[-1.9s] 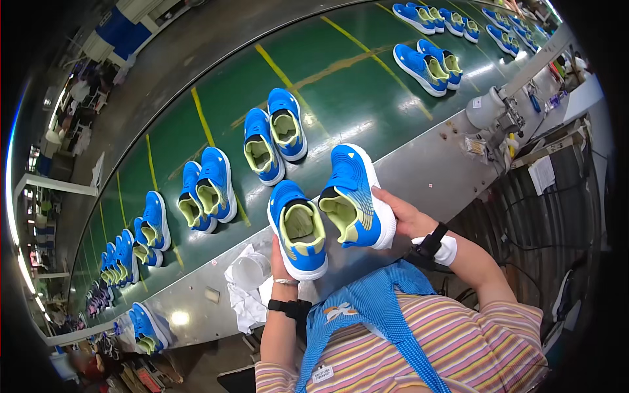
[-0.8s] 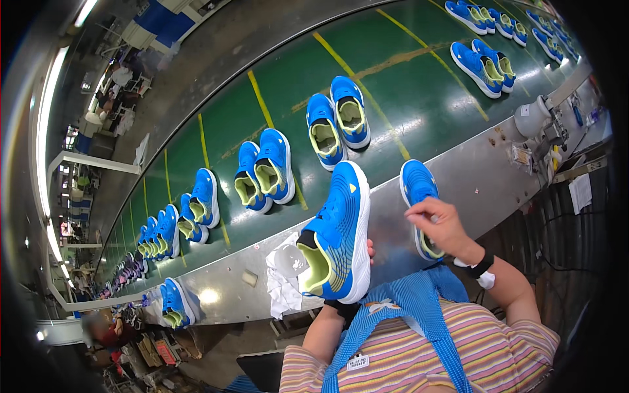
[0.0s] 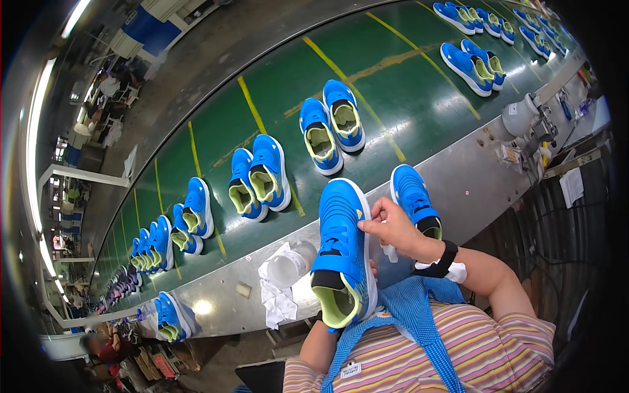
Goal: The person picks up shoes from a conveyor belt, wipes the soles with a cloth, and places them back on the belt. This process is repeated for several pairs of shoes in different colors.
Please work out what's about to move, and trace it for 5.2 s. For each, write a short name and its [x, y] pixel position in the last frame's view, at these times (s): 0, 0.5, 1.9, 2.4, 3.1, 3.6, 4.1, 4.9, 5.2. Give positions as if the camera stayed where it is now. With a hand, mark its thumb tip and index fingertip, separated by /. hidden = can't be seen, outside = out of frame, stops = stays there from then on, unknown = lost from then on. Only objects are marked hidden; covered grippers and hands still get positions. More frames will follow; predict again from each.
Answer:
blue sneaker with lime lining: [342, 253] [339, 260] [361, 42] [356, 45] stops
blue sneaker with lime lining: [416, 201] [416, 201] [377, 28] [376, 34] stops
blue sneaker with lime lining: [320, 137] [320, 137] [320, 125] [333, 231] [328, 261] [323, 272] [320, 262] [301, 274] [314, 265]
blue sneaker with lime lining: [344, 116] [344, 116] [347, 116] [366, 212] [377, 241] [379, 250] [367, 243] [367, 249] [360, 239]
left hand: [351, 264]/[369, 260] [342, 271]/[363, 267] [360, 162]/[349, 151] [377, 283]/[373, 259] [340, 282]/[313, 265] [328, 290]/[311, 270] [313, 269]/[321, 263] [316, 296]/[286, 277] [333, 298]/[301, 273]
right hand: [361, 225]/[372, 214] [370, 236]/[374, 230] [386, 38]/[386, 39] [380, 247]/[386, 212] [394, 258]/[395, 222] [396, 271]/[395, 234] [376, 263]/[368, 251] [391, 274]/[387, 234] [383, 277]/[382, 234]

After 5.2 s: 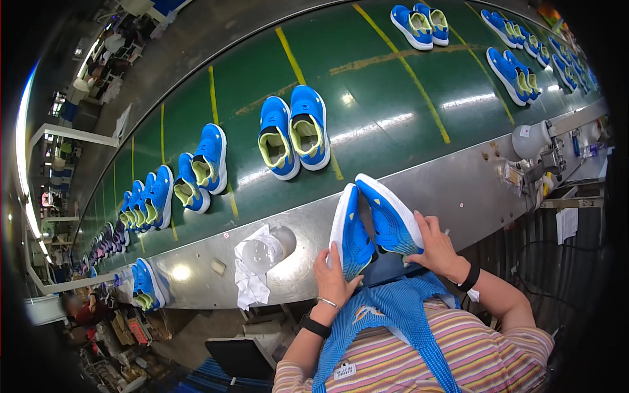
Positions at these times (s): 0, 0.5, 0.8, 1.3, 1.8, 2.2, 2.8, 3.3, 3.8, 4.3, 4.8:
blue sneaker with lime lining: [350, 236] [342, 245] [329, 278] [317, 307] [321, 320] [315, 327] [311, 330] [306, 331] [300, 336] [297, 335] [286, 341]
blue sneaker with lime lining: [391, 216] [390, 226] [373, 224] stops
small white wiping cloth: hidden hidden [415, 251] [384, 311] [353, 280] [362, 294] [357, 300] [335, 304] [346, 305] [340, 301] [267, 286]
left hand: [354, 275]/[328, 244] [330, 252]/[324, 238] [306, 278]/[317, 275] [293, 303]/[308, 299] [306, 316]/[318, 310] [304, 325]/[318, 316] [297, 329]/[310, 321] [292, 330]/[305, 322] [288, 336]/[301, 328] [283, 335]/[297, 328] [274, 337]/[289, 332]
right hand: [412, 257]/[418, 214] [411, 227]/[414, 209] [410, 239]/[399, 227] [385, 313]/[372, 303] [344, 285]/[345, 278] [352, 297]/[353, 294] [344, 304]/[345, 301] [335, 304]/[331, 304] [334, 315]/[333, 308] [332, 314]/[331, 307] [252, 281]/[255, 281]

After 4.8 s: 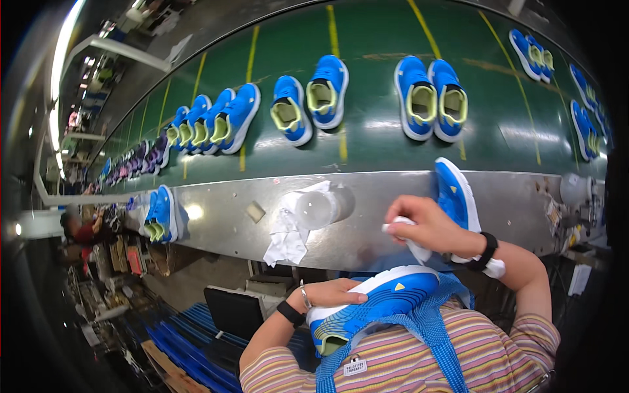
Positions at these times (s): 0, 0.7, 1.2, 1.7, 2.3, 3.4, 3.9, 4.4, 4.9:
blue sneaker with lime lining: [374, 305] [335, 312] hidden hidden hidden [347, 309] [344, 308] [346, 298] [375, 221]
blue sneaker with lime lining: [457, 199] [457, 199] [457, 199] [457, 199] [457, 199] [457, 199] [457, 199] [457, 199] [424, 203]
small white wiping cloth: [408, 236] [390, 256] [378, 268] [403, 274] [409, 276] [412, 279] [400, 277] [430, 260] [465, 248]
left hand: [367, 299]/[373, 295] [324, 310]/[338, 306] unknown
right hand: [390, 228]/[391, 228] [323, 203]/[319, 202] [367, 278]/[368, 272] [394, 282]/[395, 279] [401, 287]/[399, 281] [401, 287]/[397, 283] [394, 286]/[390, 281] [419, 261]/[416, 257] [429, 246]/[450, 214]

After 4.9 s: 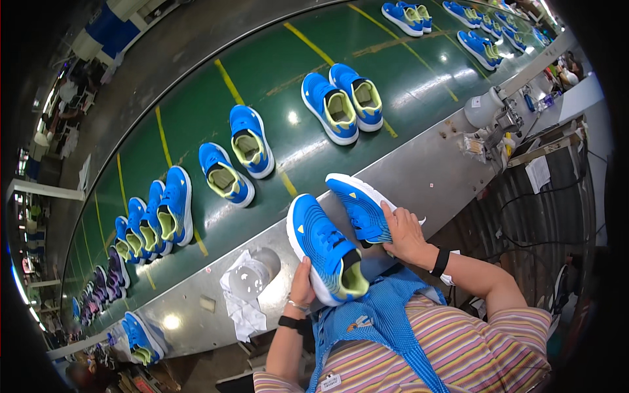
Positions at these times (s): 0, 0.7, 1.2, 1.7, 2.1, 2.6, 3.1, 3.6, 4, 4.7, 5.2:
blue sneaker with lime lining: [325, 249] [339, 225] [412, 83] [375, 54] [383, 80] stops
blue sneaker with lime lining: [364, 208] [371, 209] [443, 78] [402, 48] [411, 79] stops
blue sneaker with lime lining: [330, 108] [330, 108] [330, 108] [315, 126] [155, 322] [145, 337] [126, 332] [126, 338] stops
blue sneaker with lime lining: [357, 97] [357, 97] [357, 97] [356, 110] [169, 284] [156, 324] [145, 330] [136, 333] stops
blue sneaker with lime lining: [226, 175] [226, 175] [226, 175] [226, 175] [226, 175] [257, 178] [302, 282] [297, 282] [289, 286] [282, 295] [283, 289]
blue sneaker with lime lining: [252, 141] [252, 141] [252, 141] [252, 141] [266, 136] [321, 144] [356, 241] [336, 257] [345, 267] [352, 272] [341, 259]
left hand: [305, 258]/[316, 252] [327, 242]/[328, 237] [363, 148]/[357, 119] [361, 173]/[356, 155] [230, 339]/[214, 326] [175, 354]/[169, 345] [154, 353]/[148, 340] [290, 302]/[281, 283] [269, 301]/[272, 287] [286, 326]/[272, 304] [289, 316]/[271, 292]
right hand: [387, 241]/[387, 204] [367, 264]/[382, 248] [439, 120]/[445, 122] [377, 67]/[377, 66] [255, 166]/[268, 150] [297, 173]/[298, 167] [341, 293]/[350, 283] [344, 281]/[342, 256] [352, 295]/[344, 269] [367, 294]/[367, 260] [358, 286]/[355, 249]

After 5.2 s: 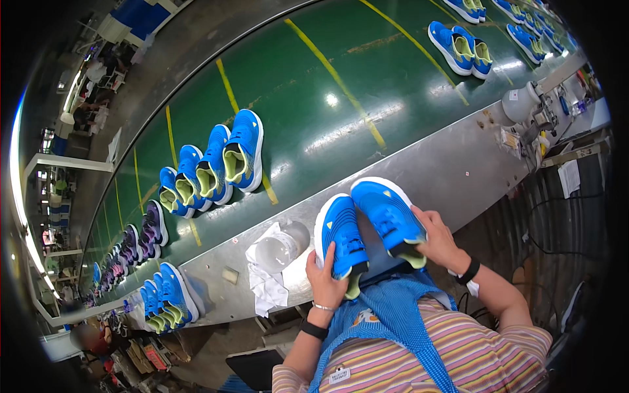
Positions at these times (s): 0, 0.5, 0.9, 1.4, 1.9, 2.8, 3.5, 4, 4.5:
blue sneaker with lime lining: [341, 244] [333, 295] [334, 311] [330, 320] [326, 325] [315, 323] [312, 329] [308, 331] [307, 321]
blue sneaker with lime lining: [391, 220] [394, 207] stops
small white wiping cloth: hidden [393, 243] [366, 268] [361, 285] [356, 295] [347, 292] [345, 302] [359, 304] [357, 290]
left hand: [344, 272]/[331, 247] [320, 323]/[315, 295] [315, 340]/[315, 312] [322, 318]/[313, 301] [329, 327]/[317, 313] [314, 323]/[304, 310] [311, 331]/[302, 319] [307, 331]/[299, 318] [299, 322]/[292, 311]
right hand: [415, 245]/[416, 207] [395, 239]/[386, 233] [370, 268]/[359, 262] [358, 287]/[354, 280] [348, 300]/[348, 294] [341, 298]/[338, 294] [342, 307]/[338, 305] [347, 306]/[345, 302] [352, 288]/[351, 283]

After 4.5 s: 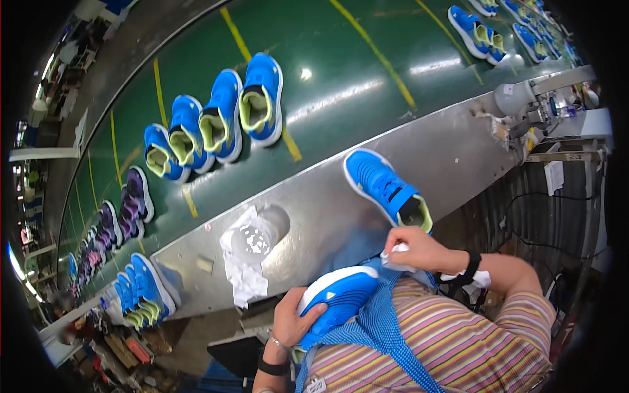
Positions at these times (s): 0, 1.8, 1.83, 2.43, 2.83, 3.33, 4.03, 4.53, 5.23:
blue sneaker with lime lining: [335, 303] [321, 214] [320, 213] [326, 201] [328, 206] [317, 189] [325, 180] [329, 187] [366, 107]
blue sneaker with lime lining: [387, 191] [377, 204] [377, 203] [372, 189] [375, 190] [384, 176] [368, 166] [383, 183] [412, 119]
small white wiping cloth: [397, 257] hidden hidden [411, 210] [410, 204] hidden hidden hidden hidden
left hand: [327, 304]/[314, 293] [303, 246]/[308, 236] [304, 245]/[309, 235] [320, 228]/[297, 205] [305, 211]/[302, 198] [284, 182]/[310, 180] [308, 196]/[317, 192] [307, 191]/[309, 187] [313, 180]/[299, 156]
right hand: [392, 255]/[389, 251] [396, 241]/[382, 225] [397, 241]/[383, 225] [401, 213]/[406, 191] [398, 208]/[396, 185] [410, 180]/[384, 181] [345, 228]/[375, 219] [359, 192]/[379, 195] [403, 118]/[415, 121]

